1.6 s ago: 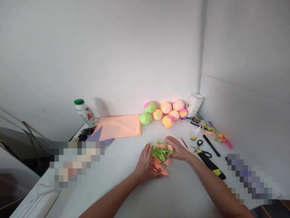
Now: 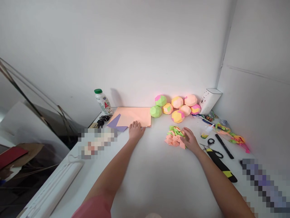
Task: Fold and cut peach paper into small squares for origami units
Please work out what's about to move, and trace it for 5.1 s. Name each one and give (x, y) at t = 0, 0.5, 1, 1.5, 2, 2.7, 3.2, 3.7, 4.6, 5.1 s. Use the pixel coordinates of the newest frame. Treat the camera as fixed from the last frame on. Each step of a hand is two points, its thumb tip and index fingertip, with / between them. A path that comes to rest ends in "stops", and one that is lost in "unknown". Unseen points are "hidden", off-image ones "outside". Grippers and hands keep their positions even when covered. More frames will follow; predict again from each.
peach paper sheet: (132, 117) (133, 118) (137, 124) (156, 171) (163, 173) (157, 172) (161, 163) (165, 168) (166, 165) (164, 166)
left hand: (143, 127)/(141, 123) (143, 127)/(141, 124) (149, 132)/(148, 128) (163, 187)/(165, 190) (144, 177)/(138, 189) (142, 172)/(141, 161) (151, 192)/(154, 185) (149, 188)/(151, 194) (148, 172)/(152, 175) outside/(162, 194)
right hand: (181, 137)/(181, 129) (173, 148)/(169, 140) (173, 145)/(170, 138) (178, 187)/(166, 177) (187, 179)/(180, 176) (170, 166)/(162, 164) (179, 161)/(171, 156) (180, 189)/(175, 190) (173, 179)/(161, 176) (171, 180)/(163, 182)

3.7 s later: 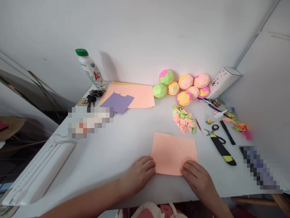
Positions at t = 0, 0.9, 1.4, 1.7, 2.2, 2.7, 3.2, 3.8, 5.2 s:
peach paper sheet: (174, 154) (175, 150) stops
left hand: (154, 171)/(155, 176) (153, 156)/(157, 158) (165, 200)/(166, 175) (165, 207)/(164, 175) (164, 205)/(165, 175) (164, 203)/(163, 175) (165, 204)/(164, 173) (165, 203)/(164, 173) (164, 200)/(164, 174)
right hand: (186, 173)/(180, 173) (177, 163)/(165, 159) (174, 163)/(166, 163) (175, 162)/(163, 161) (167, 164)/(159, 160) (161, 162)/(150, 158) (160, 161)/(151, 157) (153, 158)/(163, 165) (154, 159)/(164, 165)

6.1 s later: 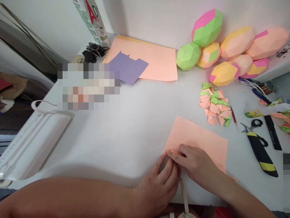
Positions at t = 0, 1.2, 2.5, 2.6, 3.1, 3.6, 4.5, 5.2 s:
peach paper sheet: (198, 145) (197, 147) (195, 150) (194, 149) (196, 153) (191, 155) (190, 156) (191, 157)
left hand: (180, 202)/(180, 169) (175, 217)/(171, 162) (176, 211)/(179, 165) (179, 206)/(176, 167) (198, 171)/(181, 171) (197, 190)/(213, 193) (202, 214)/(217, 192) (201, 214)/(217, 194)
right hand: (172, 152)/(184, 163) (207, 166)/(202, 171) (221, 179)/(220, 188) (225, 183)/(223, 190) (226, 185)/(224, 193) (226, 185)/(225, 193) (223, 186)/(222, 194) (232, 191)/(226, 188)

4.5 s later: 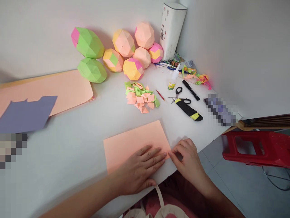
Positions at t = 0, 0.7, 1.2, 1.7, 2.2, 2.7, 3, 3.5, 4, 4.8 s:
peach paper sheet: (136, 148) (137, 149) (137, 148) (137, 148) (138, 149) (138, 150) (140, 142) (138, 141) (140, 139) (141, 139)
left hand: (158, 187)/(166, 160) (157, 187)/(167, 161) (158, 191)/(167, 161) (158, 193)/(167, 161) (151, 194)/(161, 163) (98, 211)/(110, 191) (111, 211)/(115, 190) (142, 195)/(133, 166) (126, 177)/(124, 168) (123, 175)/(123, 167)
right hand: (170, 151)/(173, 157) (175, 151)/(172, 151) (171, 152)/(173, 145) (176, 149)/(175, 139) (170, 149)/(171, 135) (170, 148)/(170, 135) (168, 148)/(163, 140) (149, 159)/(140, 160) (140, 161)/(126, 160) (168, 153)/(150, 157)

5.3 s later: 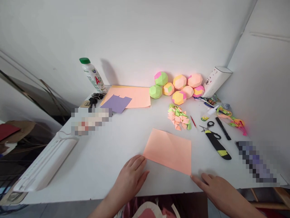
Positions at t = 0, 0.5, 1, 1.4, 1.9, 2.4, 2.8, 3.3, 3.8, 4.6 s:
peach paper sheet: (169, 151) (169, 150) (169, 149) (169, 149) (169, 149) (166, 145) (156, 139) (143, 139) (146, 133) (146, 133)
black and yellow utility knife: (218, 145) (218, 145) (218, 145) (218, 145) (218, 145) (218, 145) (214, 142) (189, 135) (179, 128) (178, 133)
left hand: (146, 169)/(149, 161) (134, 161)/(144, 157) (134, 160)/(144, 157) (133, 161)/(143, 160) (137, 163)/(147, 158) (134, 167)/(144, 160) (140, 170)/(148, 167) (160, 162)/(158, 147) (155, 141)/(160, 135) (155, 141)/(160, 136)
right hand: (216, 188)/(191, 176) (166, 167)/(155, 163) (154, 162)/(146, 157) (169, 165)/(159, 163) (204, 180)/(191, 175) (208, 163)/(204, 164) (217, 148)/(212, 139) (187, 132)/(182, 128) (180, 137)/(178, 122) (179, 132)/(181, 135)

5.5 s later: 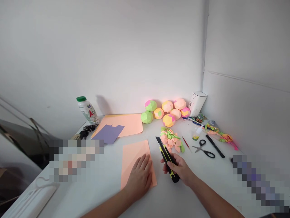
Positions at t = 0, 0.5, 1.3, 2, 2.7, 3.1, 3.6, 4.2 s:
black and yellow utility knife: (169, 162) (173, 163) (174, 164) (176, 171) outside outside outside outside
left hand: (149, 172)/(152, 161) (149, 172)/(152, 162) (149, 172)/(152, 162) (147, 168)/(152, 165) (149, 169)/(153, 161) (150, 169)/(153, 160) (150, 169)/(153, 160) (156, 173)/(154, 158)
right hand: (168, 161)/(166, 160) (170, 157)/(174, 163) (171, 157)/(172, 162) (177, 175)/(171, 160) outside/(178, 211) outside/(179, 211) outside/(180, 210) outside/(179, 213)

